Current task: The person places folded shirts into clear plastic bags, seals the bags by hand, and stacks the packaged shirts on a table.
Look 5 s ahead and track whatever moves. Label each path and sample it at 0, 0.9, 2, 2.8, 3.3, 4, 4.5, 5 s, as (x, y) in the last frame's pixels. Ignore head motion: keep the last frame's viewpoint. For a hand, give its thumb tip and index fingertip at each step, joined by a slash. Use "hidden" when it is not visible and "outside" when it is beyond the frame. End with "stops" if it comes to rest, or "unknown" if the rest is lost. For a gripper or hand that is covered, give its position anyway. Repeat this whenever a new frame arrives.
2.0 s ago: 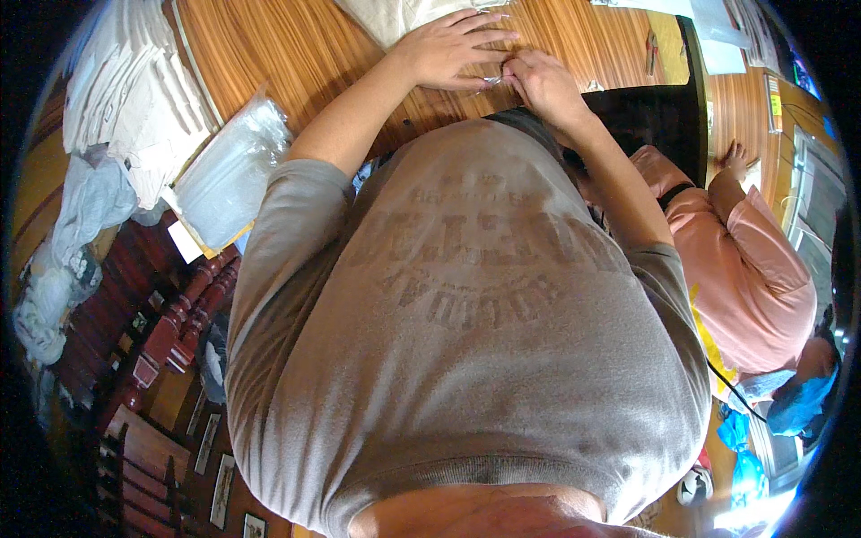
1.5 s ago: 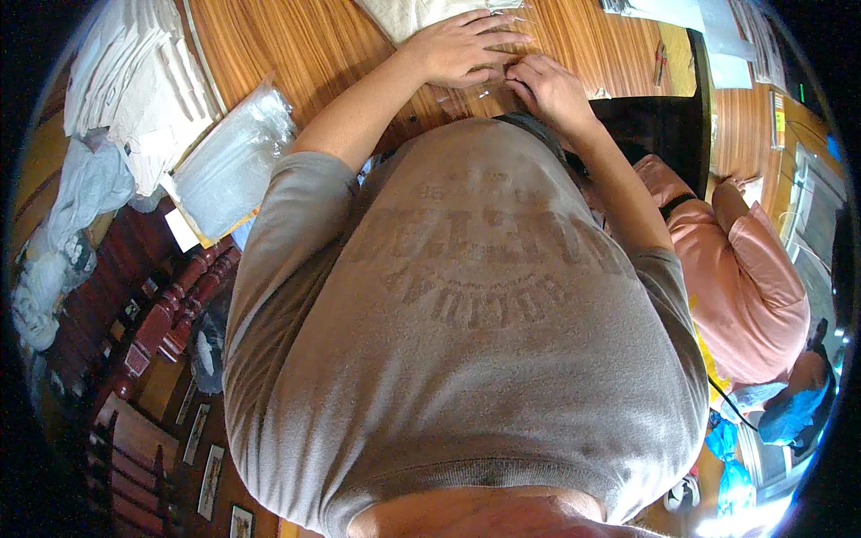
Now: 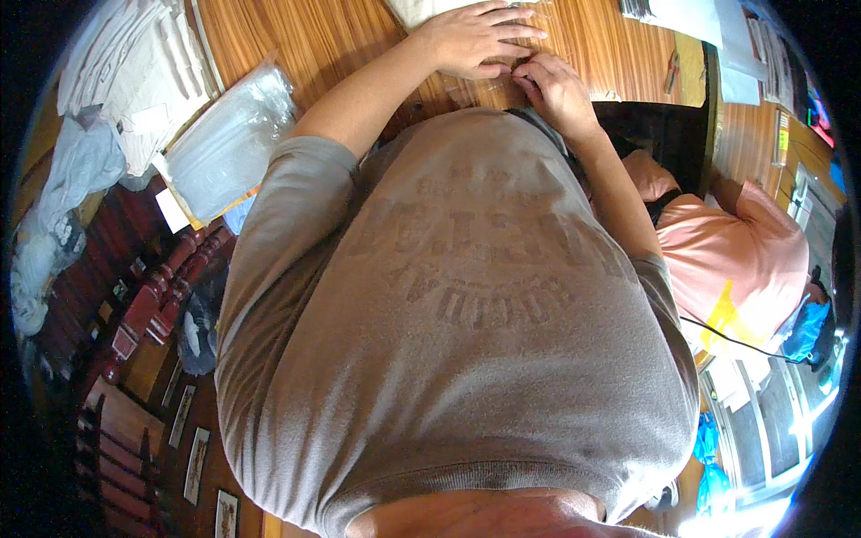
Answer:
cream shirt packaged in clear plastic: (441, 8) (429, 14) (450, 43) outside outside outside outside outside
left hand: (502, 71)/(532, 50) (499, 71)/(535, 48) (434, 126)/(455, 103) outside outside outside outside outside
right hand: (520, 80)/(523, 73) (517, 85)/(513, 77) (570, 81)/(551, 68) outside outside outside outside outside

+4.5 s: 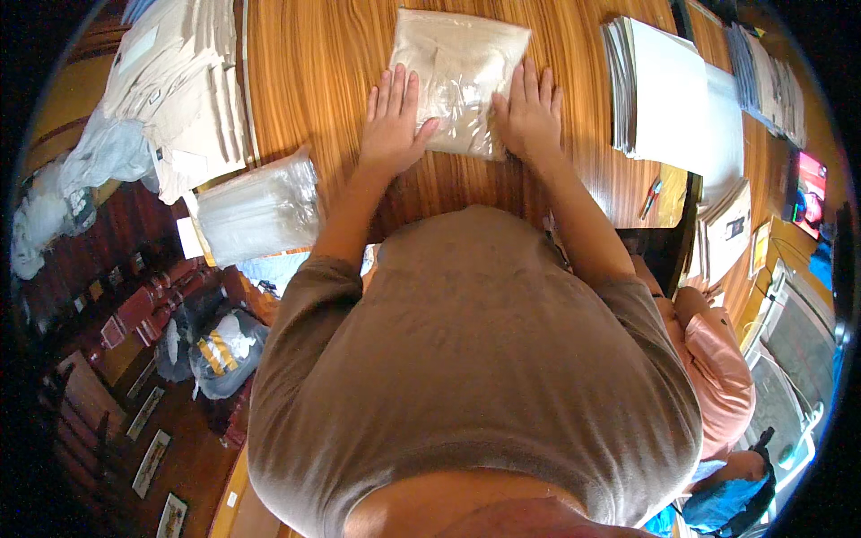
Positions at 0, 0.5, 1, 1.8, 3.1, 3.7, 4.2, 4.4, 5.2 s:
cream shirt packaged in clear plastic: (457, 83) (448, 96) (451, 95) (445, 99) (459, 130) (458, 120) (459, 115) (460, 121) (433, 68)
left hand: (432, 115)/(412, 74) (436, 80)/(419, 44) (455, 98)/(447, 63) (430, 79)/(416, 48) (404, 105)/(389, 96) (402, 118)/(389, 101) (459, 116)/(447, 80) (449, 130)/(427, 92) (399, 102)/(377, 92)
right hand: (495, 95)/(521, 64) (483, 98)/(478, 62) (452, 91)/(452, 57) (446, 91)/(450, 45) (517, 128)/(528, 128) (490, 153)/(484, 121) (459, 100)/(462, 65) (471, 116)/(471, 79) (469, 124)/(479, 82)

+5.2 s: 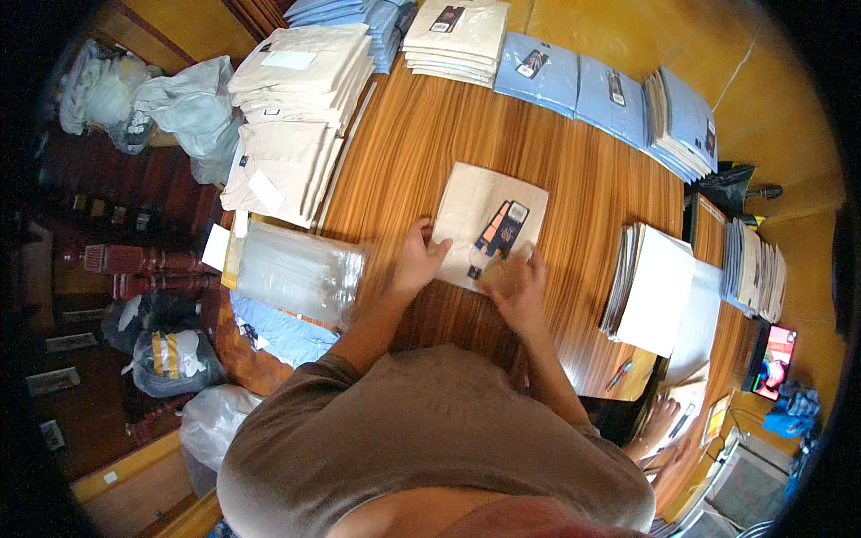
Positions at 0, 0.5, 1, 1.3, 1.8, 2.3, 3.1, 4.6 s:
cream shirt packaged in clear plastic: (488, 229) (489, 94) (462, 23) (453, 24) (453, 24) (453, 24) hidden hidden
folded cream shirt with tag: (272, 169) (272, 169) (272, 169) (272, 169) (292, 167) (279, 174) (483, 265) (478, 285)
left hand: (452, 243)/(436, 227) (442, 97)/(420, 83) (439, 20)/(408, 15) (474, 184)/(465, 156) (265, 171)/(252, 167) (328, 186)/(334, 169) (412, 254)/(450, 243) (420, 346)/(419, 341)
right hand: (495, 283)/(517, 252) (522, 119)/(530, 113) (496, 31)/(505, 38) (498, 151)/(488, 156) (314, 162)/(331, 156) (304, 153)/(319, 148) (528, 277)/(533, 261) (529, 258)/(549, 236)

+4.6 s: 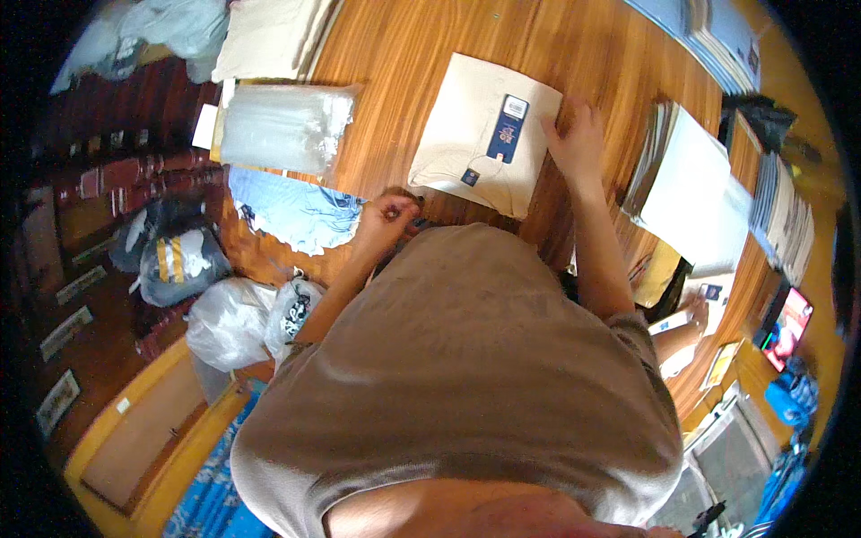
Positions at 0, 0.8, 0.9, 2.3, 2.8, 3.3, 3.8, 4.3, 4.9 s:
clear plastic bag: hidden (281, 118) (273, 107) outside (578, 101) (527, 36) (520, 53) (520, 62) (524, 72)
stack of clear plastic bags: (285, 129) (276, 122) (277, 111) stops
left hand: (416, 204)/(416, 199) (289, 140)/(285, 123) (254, 127)/(250, 118) (287, 141)/(296, 106) (505, 140)/(522, 97) (486, 47)/(491, 44) (472, 59)/(465, 59) (465, 86)/(462, 83) (465, 91)/(460, 91)
right hand: (546, 115)/(570, 97) (343, 84)/(352, 80) (308, 61)/(321, 54) unknown

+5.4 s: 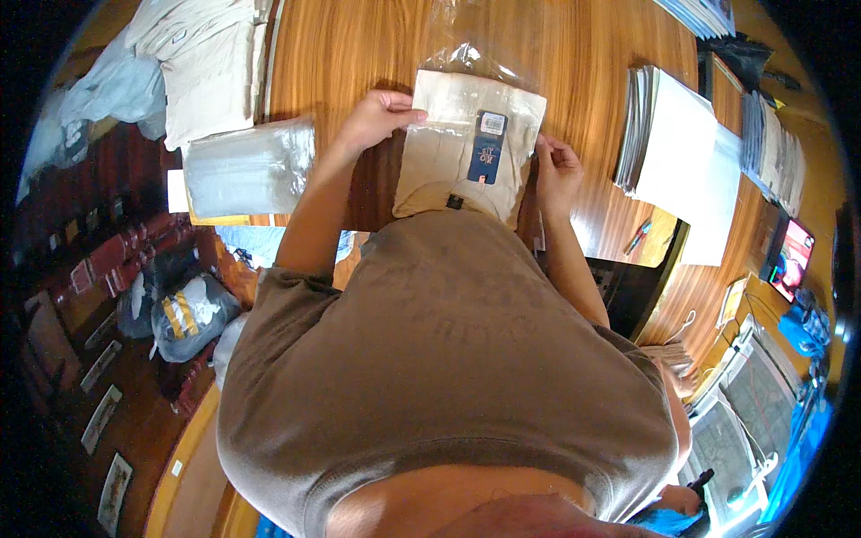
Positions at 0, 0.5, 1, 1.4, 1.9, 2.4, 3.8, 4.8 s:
folded cream shirt with tag: (470, 148) (457, 150) (457, 150) (439, 97) (433, 113) (487, 188) (440, 76) (441, 83)
clear plastic bag: (479, 65) (455, 79) (455, 138) (432, 90) (441, 123) (492, 173) (448, 101) (445, 105)
left hand: (423, 117)/(421, 113) (404, 146)/(410, 128) (401, 218)/(398, 215) (479, 179)/(484, 168) (448, 209)/(467, 167) (423, 148)/(443, 139) (503, 151)/(516, 136) (497, 145)/(536, 140)
right hand: (537, 142)/(536, 139) (518, 146)/(522, 128) (510, 230)/(510, 225) (506, 148)/(502, 150) (482, 146)/(471, 164) (546, 190)/(586, 158) (529, 162)/(529, 153) (494, 189)/(494, 173)

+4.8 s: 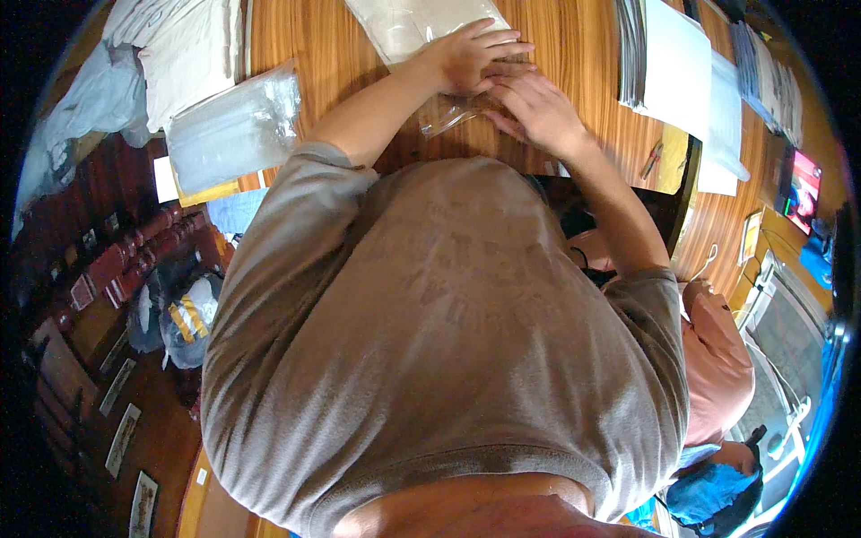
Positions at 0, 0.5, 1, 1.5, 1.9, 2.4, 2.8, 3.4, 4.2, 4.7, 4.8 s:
folded cream shirt with tag: (428, 22) (434, 26) (435, 31) (437, 33) (443, 31) (445, 40) (435, 32) (428, 20) stops
clear plastic bag: (435, 38) (441, 37) (440, 39) (440, 40) (446, 40) (450, 67) (438, 41) (428, 20) (426, 22) (429, 14) (428, 15)
left hand: (494, 77)/(534, 67) (502, 79)/(536, 70) (506, 83)/(536, 66) (508, 79)/(536, 64) (500, 90)/(533, 70) (417, 156)/(433, 125) (396, 119)/(397, 108) (363, 29)/(366, 30) (368, 25)/(365, 32) (446, 34)/(441, 2) (446, 34)/(441, 3)
right hand: (497, 113)/(495, 97) (498, 144)/(484, 127) (468, 142)/(453, 125) (451, 139)/(446, 122) (493, 134)/(468, 107) (526, 121)/(523, 111) (531, 69)/(530, 64) (495, 16)/(491, 21) (484, 4)/(492, 11) outside/(480, 9) outside/(477, 7)

